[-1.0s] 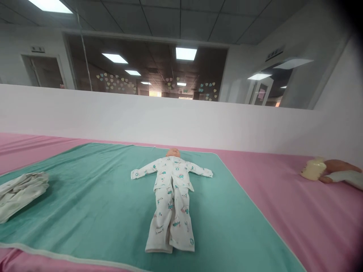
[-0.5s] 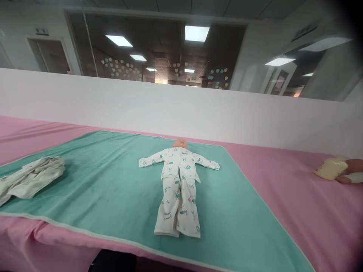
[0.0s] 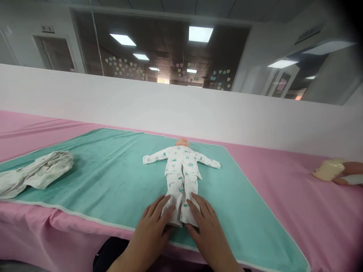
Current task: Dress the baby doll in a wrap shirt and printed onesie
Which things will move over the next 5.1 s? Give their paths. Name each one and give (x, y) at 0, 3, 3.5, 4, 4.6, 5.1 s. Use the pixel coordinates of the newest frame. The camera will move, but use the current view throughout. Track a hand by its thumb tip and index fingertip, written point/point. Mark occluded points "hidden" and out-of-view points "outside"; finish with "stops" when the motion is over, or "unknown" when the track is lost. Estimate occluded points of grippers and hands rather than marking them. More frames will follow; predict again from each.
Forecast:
crumpled pale printed onesie: (41, 171) hidden (228, 186) (235, 203) (243, 203) (243, 203)
right hand: (195, 222)/(187, 203) (209, 181)/(206, 183) (220, 188)/(228, 161) (228, 182)/(230, 179) (181, 148)/(184, 150) (183, 146)/(183, 150)

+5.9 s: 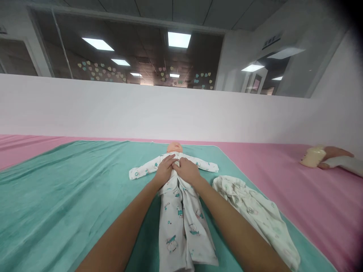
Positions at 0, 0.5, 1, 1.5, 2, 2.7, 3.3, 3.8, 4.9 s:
left hand: (172, 164)/(179, 161) (172, 163)/(179, 160) (172, 164)/(178, 162) (173, 163)/(179, 164) (174, 176)/(180, 172) (176, 178)/(182, 172) (175, 180)/(181, 173) (173, 181)/(179, 175) (156, 166)/(155, 167)
right hand: (175, 164)/(180, 165) (179, 164)/(180, 169) (181, 164)/(182, 167) (183, 162)/(184, 166) (176, 177)/(184, 181) (181, 177)/(183, 180) (182, 175)/(184, 179) (183, 173)/(183, 178) (190, 172)/(191, 175)

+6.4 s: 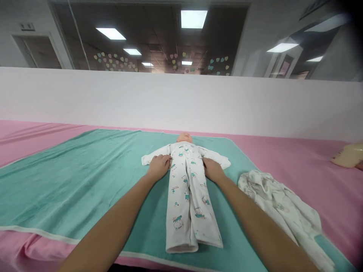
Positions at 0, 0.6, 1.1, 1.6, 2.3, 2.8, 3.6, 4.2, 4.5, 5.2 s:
white wrap shirt with teal print: (203, 156) (207, 158) (210, 162) (212, 159) (167, 167) (166, 166) (169, 165) (169, 164) (169, 164) (214, 162)
left hand: (168, 160)/(170, 160) (169, 170)/(166, 176) (169, 171)/(163, 177) (171, 156)/(172, 149) (166, 153)/(165, 150) (165, 153)/(164, 150) (156, 156)/(159, 150) (157, 154)/(161, 153) (157, 153)/(160, 152) (169, 155)/(165, 151)
right hand: (203, 164)/(203, 166) (208, 171)/(215, 178) (217, 167)/(224, 177) (196, 158)/(196, 152) (169, 155)/(168, 153) (170, 156)/(165, 151) (183, 150)/(177, 144) (182, 153)/(179, 148) (215, 161)/(214, 155) (225, 159)/(225, 160)

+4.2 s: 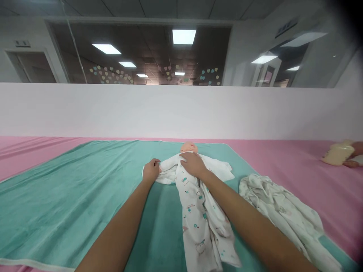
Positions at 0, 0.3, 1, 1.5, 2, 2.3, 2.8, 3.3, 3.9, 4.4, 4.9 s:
baby doll: (189, 162) (191, 160) (191, 160) (184, 160) (182, 159) (180, 157) (177, 155) (186, 162) stops
white wrap shirt with teal print: (170, 173) (170, 173) (215, 169) (211, 169) (214, 171) (214, 171) (213, 172) (214, 175) (214, 169) stops
white baby pants with teal print: (202, 215) (202, 215) (202, 215) (202, 215) (202, 215) (202, 215) (202, 215) (202, 215) (189, 198) (190, 205) (191, 210)
left hand: (157, 164)/(161, 163) (158, 163)/(160, 162) (169, 165)/(165, 160) (164, 161)/(165, 155) (203, 168)/(207, 165) (202, 169)/(206, 162) (204, 157)/(203, 152) (198, 158)/(197, 154) (177, 172)/(171, 161) (177, 177)/(173, 176) (173, 187)/(174, 183)
right hand: (182, 161)/(179, 157) (215, 168)/(213, 161) (224, 165)/(225, 166) (227, 165)/(227, 165) (223, 165)/(222, 167) (225, 165)/(224, 167) (228, 160)/(229, 166) (229, 160)/(224, 161) (200, 172)/(200, 161) (201, 174)/(208, 176) (201, 189)/(202, 183)

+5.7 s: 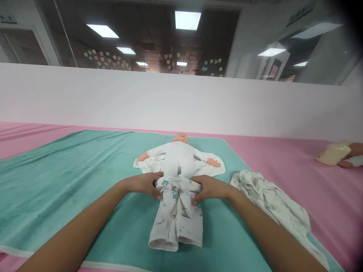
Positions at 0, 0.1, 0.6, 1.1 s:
white baby pants with teal print: (178, 211) (177, 211) (177, 202) (177, 210)
left hand: (161, 196)/(162, 184) (164, 196)/(163, 188) (165, 183)/(164, 182) (170, 195)/(162, 196)
right hand: (194, 204)/(189, 193) (192, 205)/(190, 197) (193, 186)/(192, 185) (189, 195)/(183, 188)

